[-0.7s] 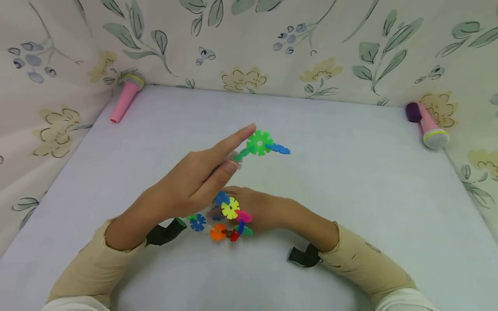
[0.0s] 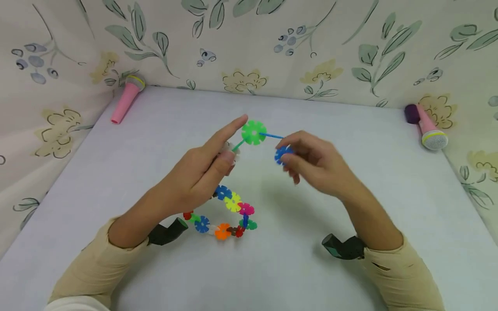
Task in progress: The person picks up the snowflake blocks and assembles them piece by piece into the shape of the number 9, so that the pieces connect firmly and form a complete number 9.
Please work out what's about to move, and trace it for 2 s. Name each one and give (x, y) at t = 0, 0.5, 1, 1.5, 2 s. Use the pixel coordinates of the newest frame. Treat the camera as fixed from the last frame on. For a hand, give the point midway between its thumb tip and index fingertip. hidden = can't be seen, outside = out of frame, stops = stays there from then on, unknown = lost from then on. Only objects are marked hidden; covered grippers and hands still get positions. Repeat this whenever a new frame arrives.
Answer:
multicolored snowflake block assembly: (224, 194) (226, 196) (228, 203) (239, 199) (268, 177)
blue snowflake block: (283, 155) (297, 153) (292, 163) (301, 171) hidden
left hand: (239, 138) (245, 143) (253, 155) (259, 167) (260, 247)
right hand: (277, 163) (299, 151) (294, 160) (271, 166) (310, 160)

